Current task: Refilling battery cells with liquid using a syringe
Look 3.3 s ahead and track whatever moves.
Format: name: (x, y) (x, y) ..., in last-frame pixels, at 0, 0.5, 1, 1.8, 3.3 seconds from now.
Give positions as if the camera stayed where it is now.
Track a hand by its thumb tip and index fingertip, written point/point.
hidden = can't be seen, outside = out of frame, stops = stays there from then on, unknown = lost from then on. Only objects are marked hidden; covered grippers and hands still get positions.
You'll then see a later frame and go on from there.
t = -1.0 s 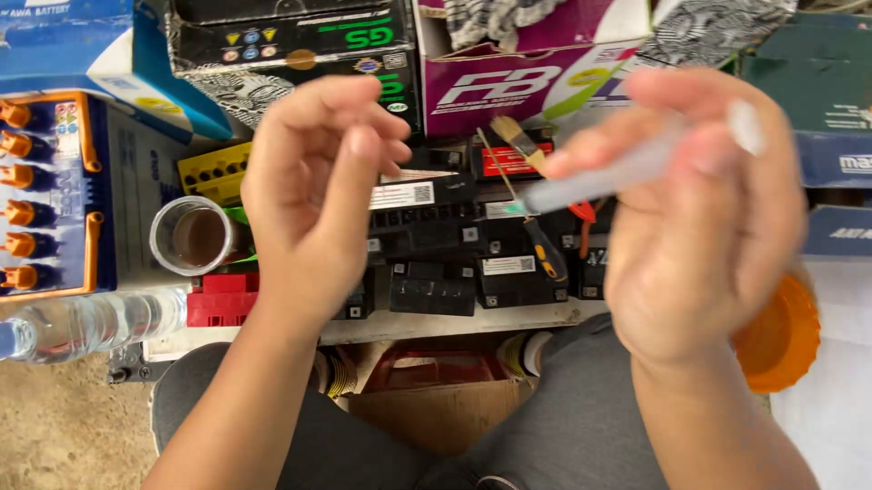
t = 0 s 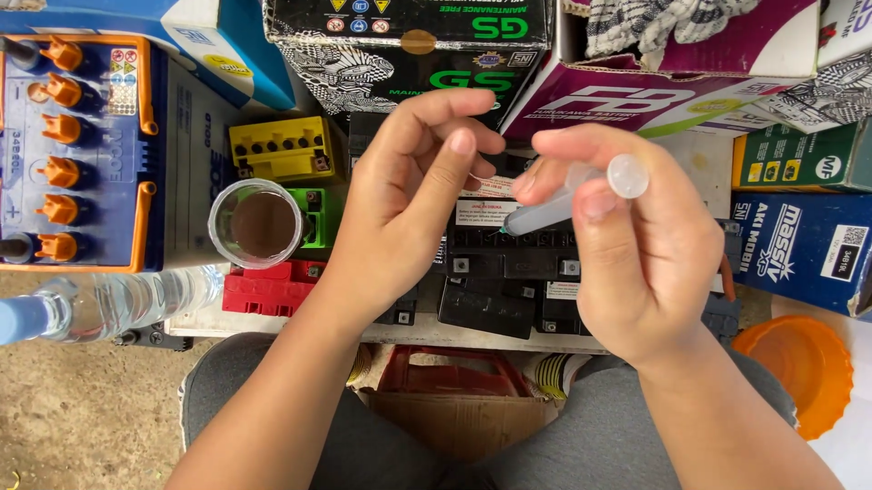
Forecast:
clear plastic syringe: (570, 200) (522, 206) (514, 194) (526, 184) (535, 199)
left hand: (465, 144)/(487, 101) (505, 247)/(537, 196) (506, 233)/(534, 188) (518, 228)/(538, 179) (519, 243)/(534, 187)
right hand: (594, 188)/(549, 142) (534, 209)/(495, 138) (532, 197)/(500, 150) (547, 174)/(508, 142) (568, 181)/(531, 144)

